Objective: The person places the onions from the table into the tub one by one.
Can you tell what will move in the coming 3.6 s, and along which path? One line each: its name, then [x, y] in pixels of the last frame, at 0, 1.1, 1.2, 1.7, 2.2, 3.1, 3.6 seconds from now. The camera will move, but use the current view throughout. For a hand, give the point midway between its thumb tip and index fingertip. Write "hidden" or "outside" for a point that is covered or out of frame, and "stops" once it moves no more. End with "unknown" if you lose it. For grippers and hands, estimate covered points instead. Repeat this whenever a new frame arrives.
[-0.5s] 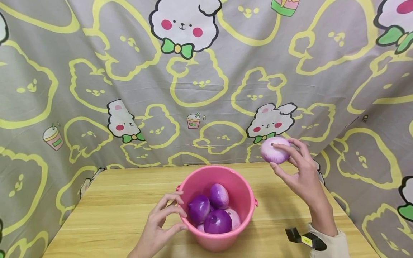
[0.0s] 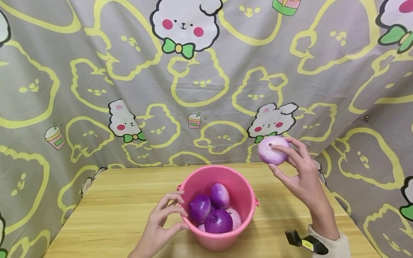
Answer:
pale purple onion: [273, 150] [263, 153] [262, 153] [253, 158] [248, 161] [241, 173] [238, 181]
right hand: [274, 160] [263, 164] [262, 165] [254, 169] [249, 172] [242, 183] [241, 189]

